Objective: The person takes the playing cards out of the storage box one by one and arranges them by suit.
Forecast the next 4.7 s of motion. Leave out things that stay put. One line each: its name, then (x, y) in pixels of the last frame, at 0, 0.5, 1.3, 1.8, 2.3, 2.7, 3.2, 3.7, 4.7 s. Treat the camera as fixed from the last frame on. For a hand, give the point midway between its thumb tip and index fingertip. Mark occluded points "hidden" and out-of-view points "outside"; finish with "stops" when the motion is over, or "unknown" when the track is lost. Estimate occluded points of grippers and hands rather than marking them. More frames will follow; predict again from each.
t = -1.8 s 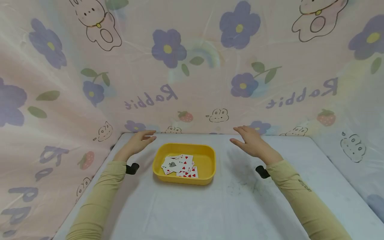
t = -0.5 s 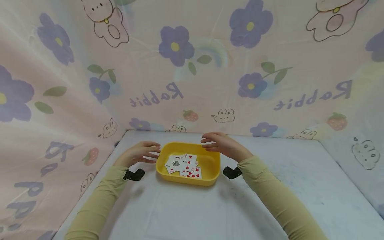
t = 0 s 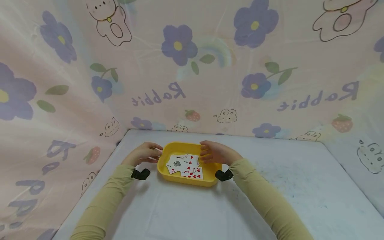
ten of diamonds card: hidden hidden hidden (187, 162) (205, 145) (228, 139) (232, 148) (229, 151) (229, 151)
right hand: (202, 147) (194, 152) (184, 163) (193, 158) (216, 144) (236, 146) (239, 153) (236, 156) (232, 137)

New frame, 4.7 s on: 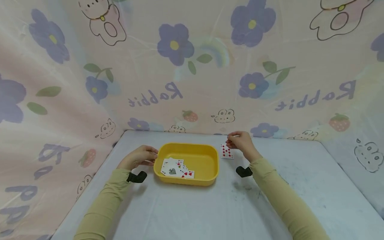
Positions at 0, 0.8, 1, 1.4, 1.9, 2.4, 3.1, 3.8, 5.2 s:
ace of spades card: (172, 171) (172, 171) (172, 171) (171, 170) (171, 167) (199, 145) (242, 147) (242, 151) (241, 153)
right hand: (229, 138) (182, 162) (181, 166) (181, 167) (183, 168) (210, 150) (251, 153) (251, 158) (233, 139)

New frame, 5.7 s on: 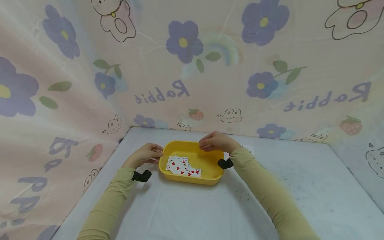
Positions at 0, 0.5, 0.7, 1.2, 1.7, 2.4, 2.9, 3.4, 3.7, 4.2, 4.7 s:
three of hearts card: (178, 169) (178, 169) (178, 169) (180, 171) (185, 167) (229, 144) (259, 146) (266, 156) stops
right hand: (202, 144) (191, 152) (188, 157) (187, 167) (194, 164) (240, 148) (269, 153) (277, 163) (277, 164) (277, 164) (274, 146)

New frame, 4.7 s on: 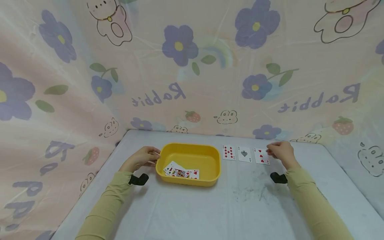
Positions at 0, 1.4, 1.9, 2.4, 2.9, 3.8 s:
queen of diamonds card: (181, 173) (181, 173) (183, 171) (189, 161) (211, 150) (236, 170)
right hand: (269, 147) (189, 166) (192, 168) (200, 160) (223, 154) (244, 178)

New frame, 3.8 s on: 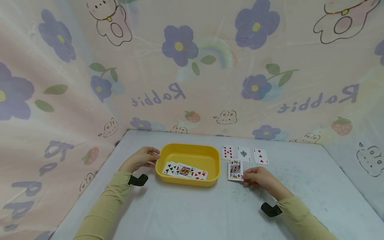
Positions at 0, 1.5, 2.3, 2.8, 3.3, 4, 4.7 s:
jack of clubs card: (185, 171) (185, 171) (185, 171) (183, 173) (182, 173) (202, 149) (240, 156)
right hand: (244, 178) (238, 165) (192, 160) (187, 168) (190, 170) (211, 158) (249, 164)

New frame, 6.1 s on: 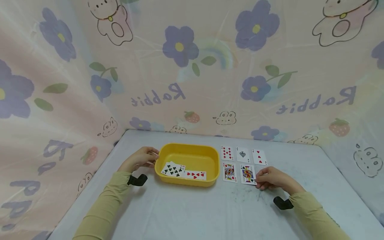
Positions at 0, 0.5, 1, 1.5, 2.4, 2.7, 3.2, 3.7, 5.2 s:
eight of hearts card: (196, 175) (196, 175) (196, 175) (196, 175) (196, 175) (196, 174) (198, 173) (205, 160) (267, 178)
right hand: (257, 182) (258, 182) (242, 159) (205, 151) (194, 166) (194, 166) (198, 168) (211, 155) (276, 178)

